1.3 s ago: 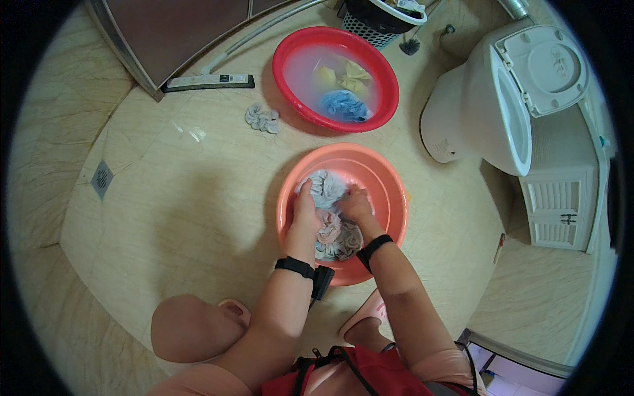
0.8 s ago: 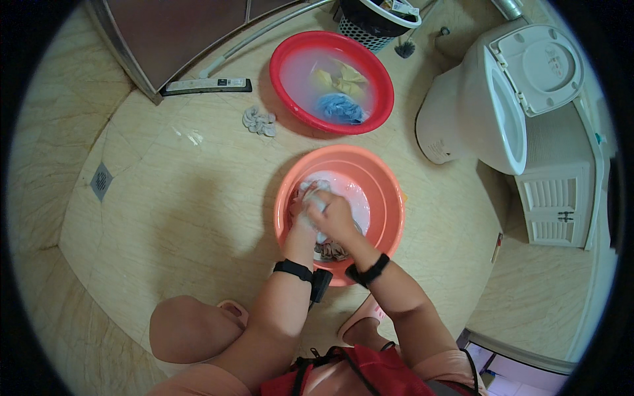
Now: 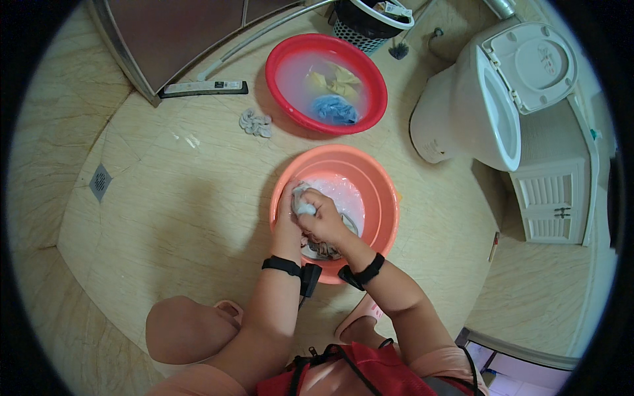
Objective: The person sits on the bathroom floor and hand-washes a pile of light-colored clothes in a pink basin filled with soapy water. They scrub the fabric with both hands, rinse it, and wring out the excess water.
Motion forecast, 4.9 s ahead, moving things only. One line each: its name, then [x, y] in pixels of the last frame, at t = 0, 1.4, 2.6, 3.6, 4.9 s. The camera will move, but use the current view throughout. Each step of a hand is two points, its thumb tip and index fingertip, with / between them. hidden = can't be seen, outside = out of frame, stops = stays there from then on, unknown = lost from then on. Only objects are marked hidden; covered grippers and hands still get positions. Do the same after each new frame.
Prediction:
pale blue-gray garment: [303, 200] [319, 199] [308, 193] stops
left hand: [288, 190]/[300, 185] [307, 182]/[319, 180] [289, 183]/[297, 185] [289, 181]/[294, 188] [298, 184]/[304, 185]
right hand: [299, 214]/[297, 205] [338, 176]/[343, 176] [321, 210]/[330, 197] [324, 206]/[329, 192] [312, 203]/[311, 195]

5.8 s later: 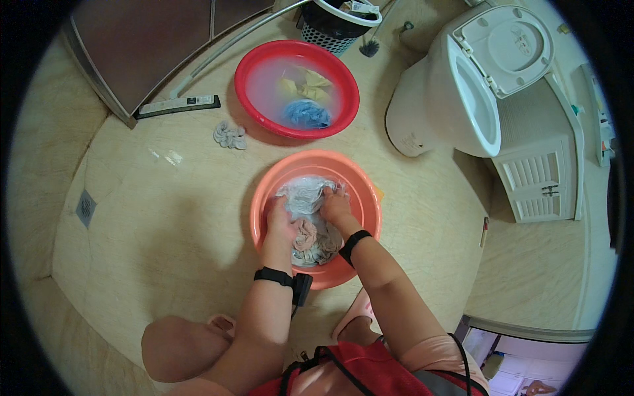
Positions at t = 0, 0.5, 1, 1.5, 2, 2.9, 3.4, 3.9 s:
pale blue-gray garment: [304, 196] [282, 205] [292, 201] [280, 215] [294, 201] [302, 200] [277, 209] [295, 196]
left hand: [284, 194]/[283, 195] [275, 196]/[280, 192] [277, 191]/[282, 194] [274, 195]/[287, 190] [277, 190]/[284, 191] [280, 191]/[286, 191] [269, 199]/[279, 193] [272, 191]/[277, 191]
right hand: [322, 206]/[322, 193] [278, 216]/[284, 219] [304, 217]/[311, 206] [273, 228]/[274, 221] [314, 221]/[314, 211] [321, 205]/[328, 192] [272, 224]/[271, 220] [313, 208]/[317, 193]

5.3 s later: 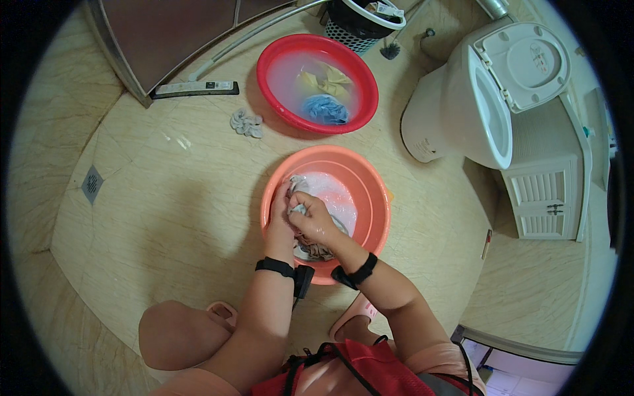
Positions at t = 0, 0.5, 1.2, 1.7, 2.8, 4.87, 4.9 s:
pale blue-gray garment: [297, 198] [314, 187] [295, 197] [313, 193] [294, 199] [286, 206] [281, 201]
left hand: [285, 187]/[295, 184] [296, 186]/[295, 185] [291, 185]/[302, 178] [298, 182]/[299, 184] [286, 187]/[293, 182] [277, 187]/[289, 183] [276, 187]/[288, 183]
right hand: [291, 214]/[293, 209] [333, 194]/[344, 183] [293, 189]/[298, 188] [324, 188]/[325, 188] [287, 211]/[292, 207] [274, 221]/[282, 216] [271, 220]/[281, 215]

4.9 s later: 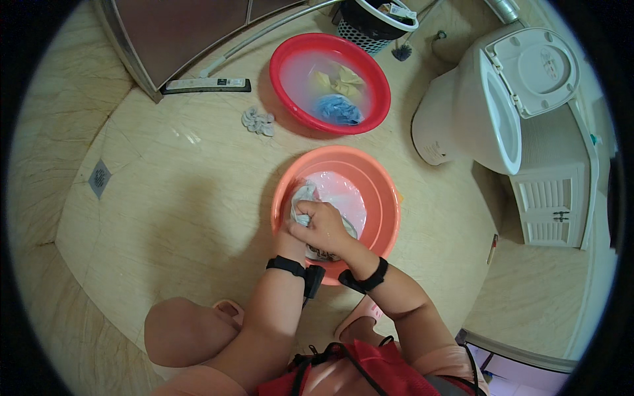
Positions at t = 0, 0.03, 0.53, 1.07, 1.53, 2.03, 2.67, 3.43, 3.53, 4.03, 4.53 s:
pale blue-gray garment: [302, 206] [298, 201] [319, 191] [303, 196] [325, 191] [322, 197] [307, 206] [323, 191] [313, 195] [328, 195] [306, 200]
left hand: [293, 186]/[306, 183] [293, 186]/[304, 182] [303, 182]/[310, 183] [303, 188]/[309, 186] [305, 182]/[304, 187] [318, 192]/[328, 192] [297, 184]/[308, 181] [312, 184]/[317, 185] [303, 182]/[311, 184] [309, 182]/[317, 181] [297, 181]/[307, 182]
right hand: [291, 220]/[299, 216] [287, 218]/[298, 214] [331, 211]/[338, 193] [305, 201]/[311, 197] [337, 200]/[341, 195] [330, 182]/[334, 185] [302, 216]/[302, 205] [323, 201]/[322, 192] [308, 207]/[305, 197] [352, 188]/[363, 182] [305, 208]/[306, 206]

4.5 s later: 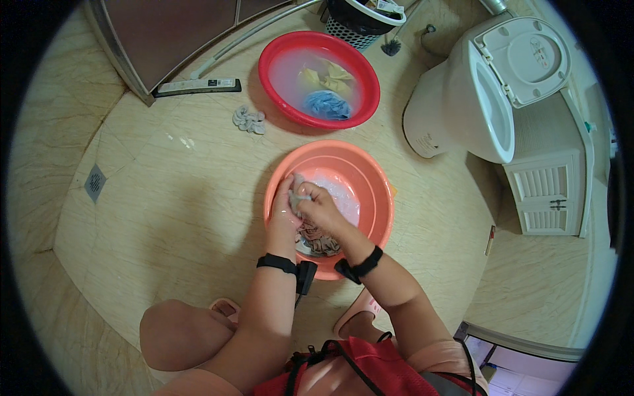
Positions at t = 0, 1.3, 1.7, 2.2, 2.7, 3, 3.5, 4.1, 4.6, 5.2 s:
pale blue-gray garment: [297, 195] [322, 194] [325, 181] [312, 192] [313, 184] [290, 198] [316, 185] [364, 199] [389, 199] [424, 204]
left hand: [287, 177]/[297, 177] [301, 178]/[314, 178] [301, 174]/[307, 181] [295, 179]/[309, 177] [293, 176]/[301, 182] [283, 184]/[289, 181] [307, 185]/[304, 191] [357, 192]/[353, 183] [317, 172]/[315, 160] [340, 216]/[361, 193]
right hand: [296, 203]/[297, 201] [337, 180]/[343, 180] [334, 190]/[337, 181] [322, 178]/[330, 180] [316, 194]/[318, 186] [288, 215]/[290, 201] [329, 204]/[335, 196] [362, 187]/[349, 192] [347, 203]/[332, 203] [353, 214]/[347, 219]

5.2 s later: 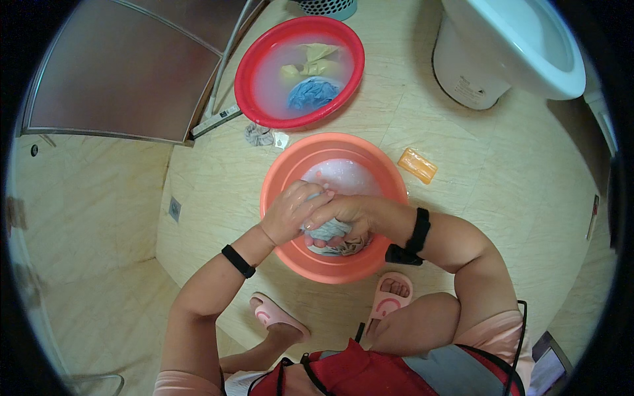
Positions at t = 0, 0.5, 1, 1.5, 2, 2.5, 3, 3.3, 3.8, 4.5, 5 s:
pale blue-gray garment: [325, 226] [321, 200] [299, 195] [309, 229] [310, 210] [308, 216] [302, 189] [277, 94] stops
pale pink garment: [317, 228] [317, 228] [317, 228] [317, 228] [317, 228] [317, 228] [317, 228] [317, 228] [318, 221] [339, 193] [302, 198]
left hand: [319, 221]/[332, 194] [318, 202]/[315, 188] [303, 196]/[302, 174] [313, 215]/[320, 193] [308, 207]/[308, 196] [336, 227]/[332, 216] [316, 207]/[315, 198] [295, 138]/[286, 133] [322, 214]/[323, 206] [341, 219]/[342, 198] [283, 175]/[302, 175]
right hand: [306, 225]/[306, 229] [331, 202]/[328, 190] [311, 203]/[298, 178] [304, 225]/[303, 228] [316, 224]/[313, 202] [324, 224]/[315, 209] [315, 197]/[312, 175] [321, 145]/[327, 123] [321, 173]/[318, 170] [335, 168]/[333, 168] [328, 181]/[329, 184]

